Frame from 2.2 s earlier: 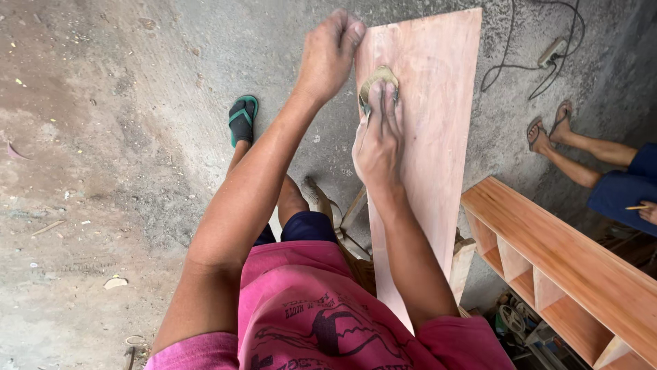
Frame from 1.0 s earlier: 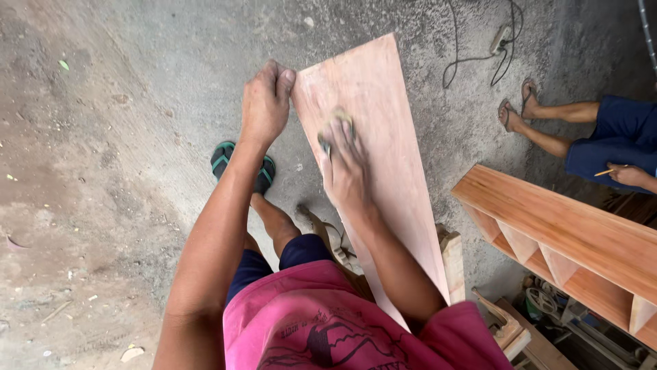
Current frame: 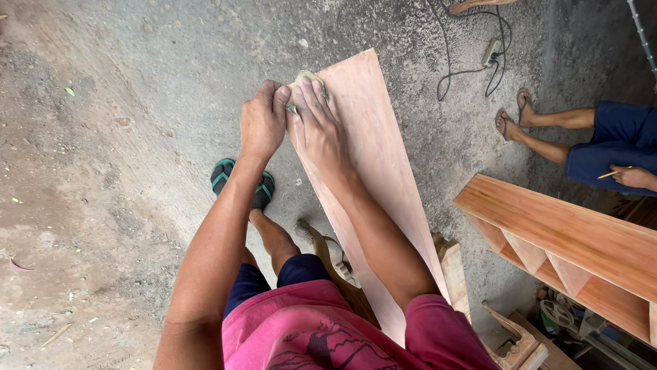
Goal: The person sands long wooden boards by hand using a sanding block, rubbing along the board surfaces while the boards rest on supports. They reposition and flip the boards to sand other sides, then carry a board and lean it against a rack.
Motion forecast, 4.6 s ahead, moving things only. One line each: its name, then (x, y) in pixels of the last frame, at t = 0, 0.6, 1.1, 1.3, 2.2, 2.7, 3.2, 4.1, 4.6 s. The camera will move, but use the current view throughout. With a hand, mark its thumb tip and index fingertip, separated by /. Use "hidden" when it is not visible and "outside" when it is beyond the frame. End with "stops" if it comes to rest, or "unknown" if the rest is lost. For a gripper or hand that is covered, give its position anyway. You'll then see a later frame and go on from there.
sanding block: (306, 88) (321, 114) (316, 110) (320, 132) (336, 124) (330, 123) (323, 115) (323, 132) (319, 136)
right hand: (304, 136)/(304, 114) (312, 138)/(311, 113) (309, 145)/(308, 120) (308, 145)/(309, 124) (323, 139)/(321, 119) (319, 141)/(319, 118) (317, 153)/(317, 127) (314, 159)/(314, 134) (311, 160)/(312, 134)

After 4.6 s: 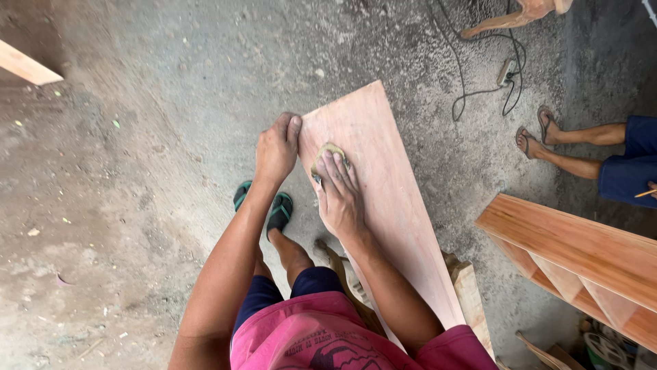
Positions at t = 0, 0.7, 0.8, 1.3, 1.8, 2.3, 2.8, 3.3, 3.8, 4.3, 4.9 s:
sanding block: (328, 161) (325, 158) (322, 148) (328, 164) (328, 162) (335, 179) (334, 125) (341, 180) (333, 148) (345, 160) (342, 130)
right hand: (321, 184)/(322, 160) (314, 185)/(314, 163) (315, 185)/(313, 162) (317, 187)/(319, 162) (318, 186)/(319, 161) (317, 179)/(318, 159) (329, 163)/(328, 144) (331, 182)/(329, 162) (330, 171)/(327, 150) (336, 167)/(336, 147) (338, 162)/(335, 142)

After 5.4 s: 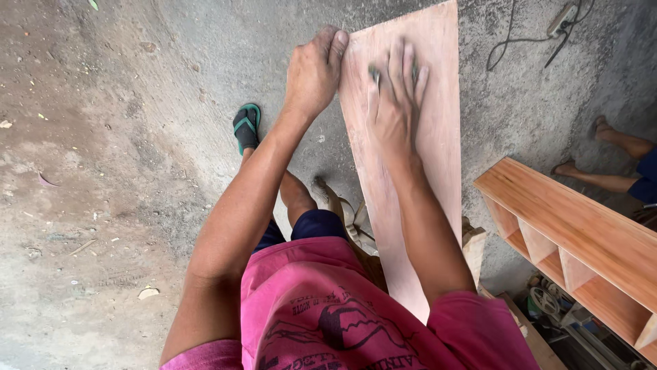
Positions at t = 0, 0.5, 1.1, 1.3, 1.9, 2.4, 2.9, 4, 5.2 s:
sanding block: (394, 66) (391, 94) (353, 55) (367, 118) (393, 146) (417, 101) (433, 79) (378, 90) (355, 105)
long pale wooden board: (411, 162) (411, 167) (427, 179) (447, 221) (479, 329) (450, 286) (449, 247) (436, 196) (432, 238)
left hand: (344, 33)/(339, 40) (343, 34)/(337, 46) (332, 23)/(324, 35) (334, 13)/(322, 27) outside/(330, 17) (354, 37)/(327, 40) (340, 60)/(328, 51) outside (396, 60)/(431, 45)
right hand: (380, 88)/(382, 65) (376, 100)/(377, 73) (344, 91)/(348, 67) (352, 133)/(355, 112) (374, 153)/(389, 134) (401, 97)/(427, 86) (411, 68)/(440, 62) (383, 67)/(401, 86) (345, 83)/(365, 96)

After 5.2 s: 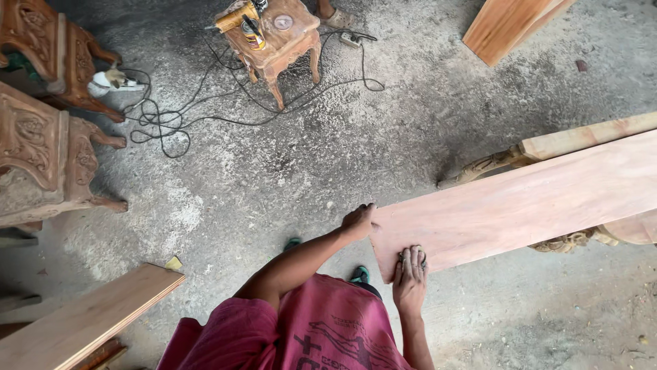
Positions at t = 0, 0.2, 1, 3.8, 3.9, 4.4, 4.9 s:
sanding block: (413, 257) (415, 257) (431, 250) (392, 248) (397, 251) (372, 276) (384, 289)
long pale wooden board: (518, 209) (495, 212) (446, 237) (498, 251) stops
left hand: (387, 229)/(378, 204) (387, 226)/(382, 207) (380, 229)/(372, 234) unknown
right hand: (400, 263)/(407, 249) (403, 259)/(414, 249) (403, 252)/(418, 248) (382, 254)/(389, 249) (385, 258)/(390, 252) (369, 276)/(369, 271) (379, 292)/(375, 281)

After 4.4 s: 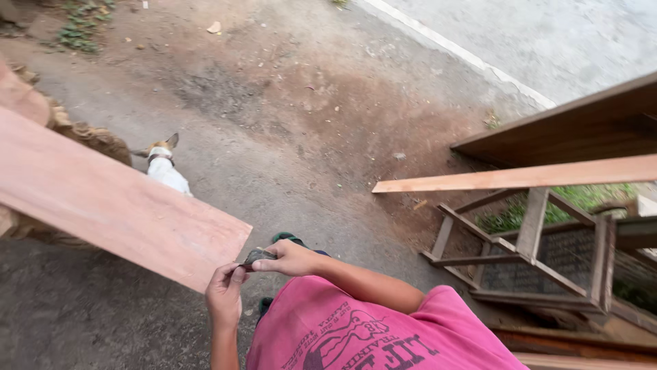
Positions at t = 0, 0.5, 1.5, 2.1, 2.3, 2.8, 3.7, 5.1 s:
sanding block: (258, 258) (257, 241) (243, 218) (147, 214) (163, 237) (98, 235) (158, 257) (155, 264)
long pale wooden board: (108, 203) (108, 203) (62, 189) (66, 228) (10, 194) (13, 216) (97, 248) (133, 255)
left hand: (239, 271)/(237, 266) (244, 255)/(243, 255) (228, 270)/(239, 262) (216, 315)/(230, 311) (218, 302)/(234, 303) (232, 289)/(249, 298) (233, 301)/(238, 289) (223, 291)/(226, 281)
right hand: (257, 262)/(256, 264) (260, 246)/(258, 253) (236, 221)/(245, 217) (165, 212)/(150, 220) (171, 224)/(157, 237) (116, 222)/(98, 236) (156, 242)/(160, 259) (160, 257)/(170, 272)

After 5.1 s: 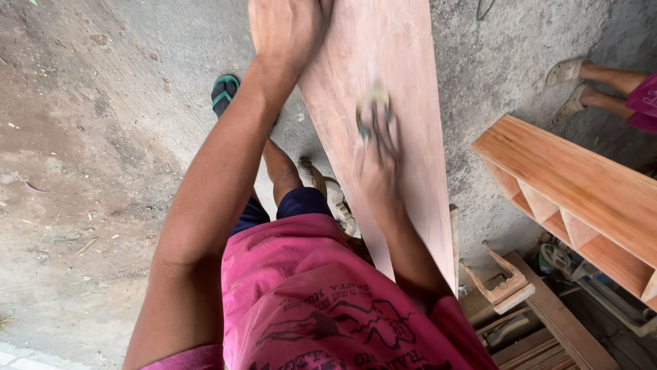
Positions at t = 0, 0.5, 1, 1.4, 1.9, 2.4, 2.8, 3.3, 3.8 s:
sanding block: (374, 108) (375, 68) (377, 110) (385, 99) (392, 58) (383, 2) (387, 28) (389, 66) outside
right hand: (363, 112)/(368, 83) (363, 120)/(370, 89) (367, 129)/(373, 100) (370, 104)/(370, 77) (374, 87)/(374, 61) (366, 117)/(364, 98) (370, 99)/(371, 75) (369, 84)/(370, 63) (356, 33)/(357, 11)

